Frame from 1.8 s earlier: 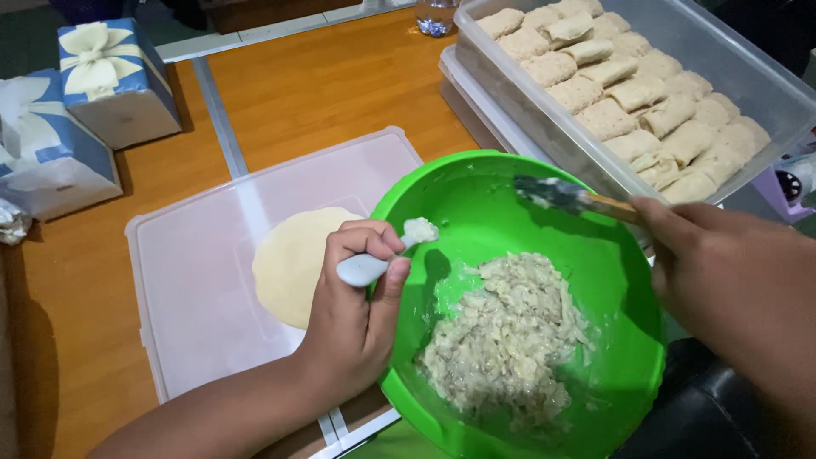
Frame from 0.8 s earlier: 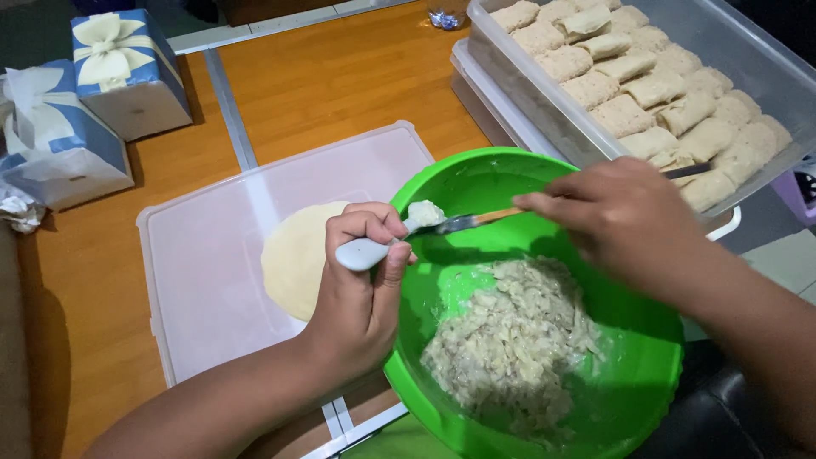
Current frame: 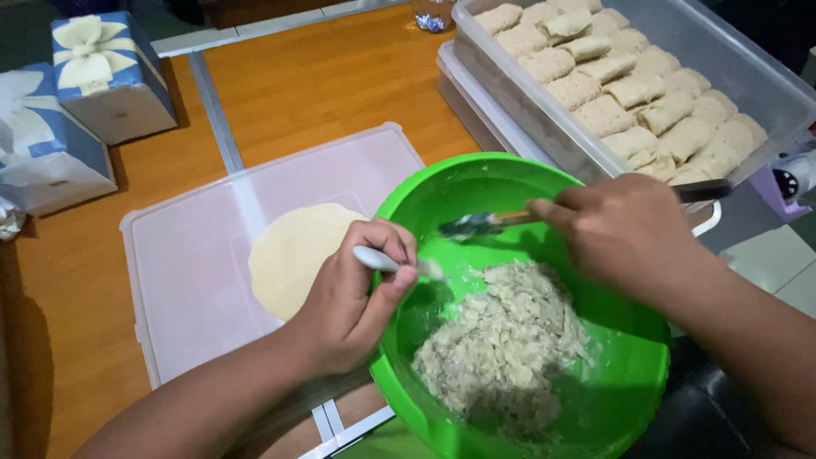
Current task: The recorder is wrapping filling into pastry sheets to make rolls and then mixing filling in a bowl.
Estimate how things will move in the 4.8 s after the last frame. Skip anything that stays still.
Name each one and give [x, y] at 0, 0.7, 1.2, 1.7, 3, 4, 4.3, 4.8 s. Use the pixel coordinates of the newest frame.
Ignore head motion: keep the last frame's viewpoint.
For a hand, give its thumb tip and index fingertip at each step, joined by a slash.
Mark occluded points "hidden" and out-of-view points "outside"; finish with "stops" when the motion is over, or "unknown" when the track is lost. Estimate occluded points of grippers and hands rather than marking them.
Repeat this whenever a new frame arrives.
green mixing bowl with filling: [520, 306] [512, 300] [394, 282] [135, 268] [166, 311] [163, 315] [177, 316] [169, 301]
white plastic spoon: [400, 265] [383, 279] [176, 296] outside outside [3, 361] [16, 356] [13, 365]
spatula with wooden handle and dark blade: [567, 210] [583, 304] [491, 245] [280, 191] [323, 219] [287, 119] [368, 193] [362, 246]
translucent plastic lid with a round pastry sheet: [281, 260] [281, 260] [281, 260] [281, 260] [278, 142] outside stops
left hand: [404, 268]/[393, 249] [393, 277]/[388, 270] [201, 310]/[166, 316] outside outside [21, 396]/outside [20, 403]/outside [23, 408]/outside
right hand: [555, 221]/[539, 207] [608, 318]/[637, 328] [515, 265]/[561, 268] [275, 216]/[332, 162] [325, 200]/[324, 196] [270, 158]/[265, 142] [355, 232]/[327, 228] [349, 284]/[333, 270]

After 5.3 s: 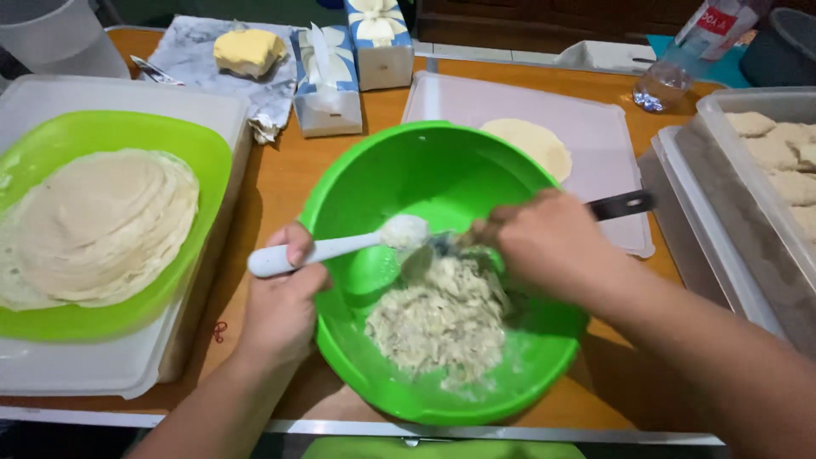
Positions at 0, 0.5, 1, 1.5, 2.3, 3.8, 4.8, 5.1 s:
green mixing bowl with filling: [446, 273] [442, 257] [440, 250] [449, 262] [449, 261] [445, 247] stops
white plastic spoon: [339, 246] [338, 239] [335, 236] [341, 242] [344, 253] [342, 249] [338, 262] [338, 258]
spatula with wooden handle and dark blade: [535, 223] [617, 153] [637, 289] [541, 349] [605, 166] [590, 390] [631, 315] [632, 344]
left hand: [325, 273]/[299, 261] [324, 269]/[299, 257] [322, 271]/[294, 263] [327, 274]/[302, 262] [329, 284]/[304, 276] [332, 286]/[300, 280] stops
right hand: [515, 254]/[475, 232] [581, 185]/[557, 182] [591, 309]/[567, 278] [492, 364]/[504, 372] [576, 189]/[552, 176] [598, 409]/[569, 366] [658, 341]/[591, 302] [649, 379]/[589, 322]

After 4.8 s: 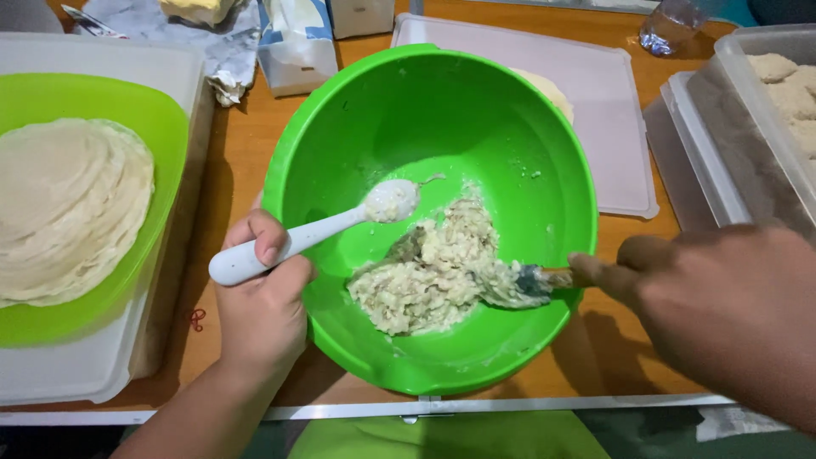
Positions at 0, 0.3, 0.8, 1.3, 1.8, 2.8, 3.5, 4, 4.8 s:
green mixing bowl with filling: [430, 219] [430, 216] [431, 212] [429, 213] [435, 207] [429, 213] [437, 217] [442, 202] [436, 214]
white plastic spoon: [316, 232] [315, 227] [315, 217] [315, 216] [314, 214] [309, 214] [320, 210] [314, 184] [313, 196]
spatula with wooden handle and dark blade: [631, 278] [630, 307] [560, 364] [573, 220] [495, 376] [605, 160] [504, 206] [540, 122] [581, 202]
left hand: [307, 268]/[272, 261] [308, 265]/[272, 260] [308, 257]/[273, 251] [303, 251]/[272, 243] [302, 248]/[271, 242] [306, 248]/[273, 246] [314, 249]/[281, 234] [312, 240]/[278, 224] [310, 241]/[278, 227]
right hand: [659, 304]/[589, 265] [648, 342]/[586, 285] [520, 328]/[518, 323] [548, 279]/[503, 250] [471, 342]/[449, 349] [591, 177]/[557, 157] [503, 219]/[455, 218] [526, 142]/[500, 123] [583, 217]/[527, 213]

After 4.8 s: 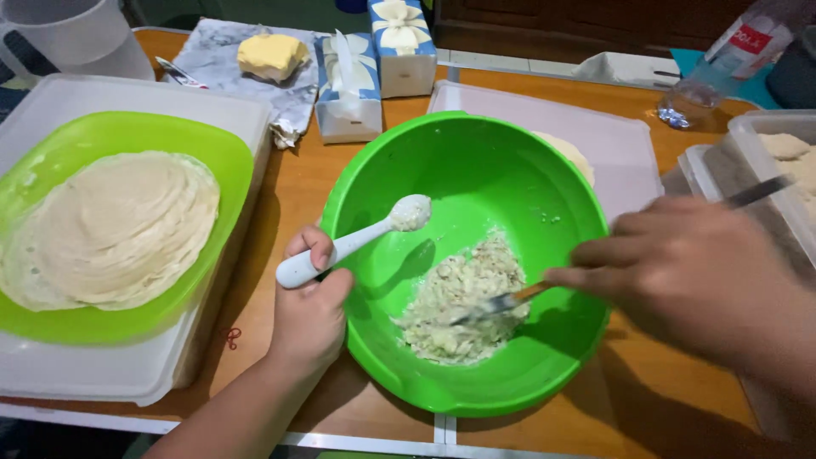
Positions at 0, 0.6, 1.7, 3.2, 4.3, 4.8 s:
green mixing bowl with filling: [464, 263] [460, 250] [461, 253] [449, 249] [459, 252] [460, 257]
spatula with wooden handle and dark blade: [599, 261] [560, 262] [571, 298] [621, 255] [647, 191] [665, 239]
right hand: [602, 275]/[548, 268] [542, 275]/[509, 264] [559, 319]/[513, 300] [575, 264]/[570, 258] [635, 202]/[594, 196] [671, 252]/[647, 233]

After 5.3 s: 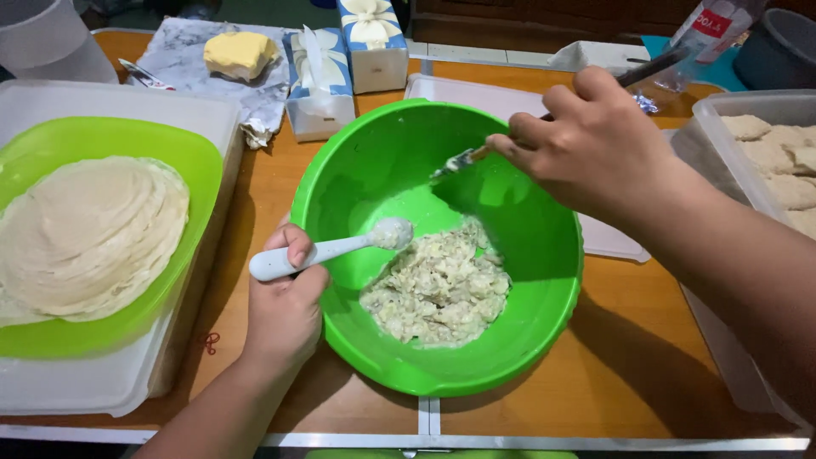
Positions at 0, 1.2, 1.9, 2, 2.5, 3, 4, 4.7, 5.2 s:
spatula with wooden handle and dark blade: [555, 115] [608, 144] [629, 221] [598, 217] [566, 274] [588, 254] [594, 233] [567, 247] [526, 277]
right hand: [520, 146]/[506, 137] [590, 159]/[562, 158] [614, 234]/[577, 214] [578, 227]/[581, 226] [557, 297]/[506, 275] [578, 273]/[527, 260] [551, 243]/[527, 229] [519, 258]/[508, 252] [501, 287]/[466, 271]

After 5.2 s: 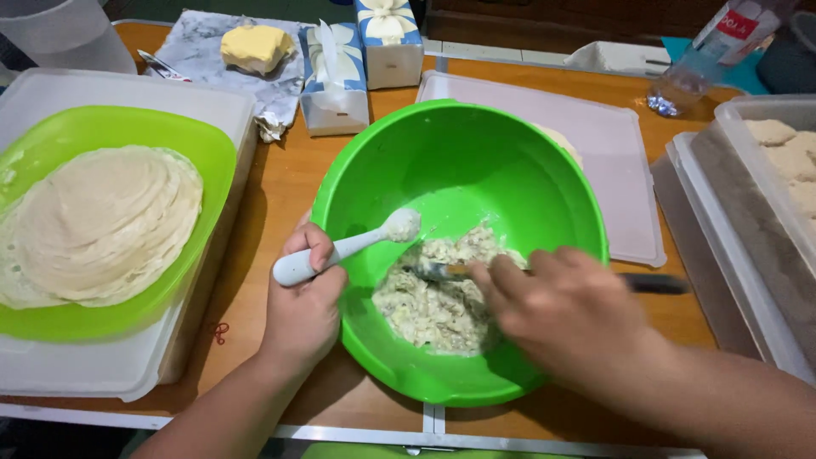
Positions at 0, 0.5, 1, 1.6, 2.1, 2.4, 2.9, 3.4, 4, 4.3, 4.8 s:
spatula with wooden handle and dark blade: [538, 277] [521, 286] [533, 291] [530, 294] [527, 301] [533, 291] [550, 293] [603, 297] [622, 302] [611, 285] [657, 269]
right hand: [513, 286]/[477, 269] [488, 297]/[466, 279] [498, 307]/[474, 287] [496, 304]/[471, 288] [496, 312]/[483, 289] [494, 303]/[475, 282] [525, 311]/[506, 301] [560, 318]/[544, 310] [610, 321]/[575, 305] [575, 300]/[579, 301] [619, 290]/[608, 274]

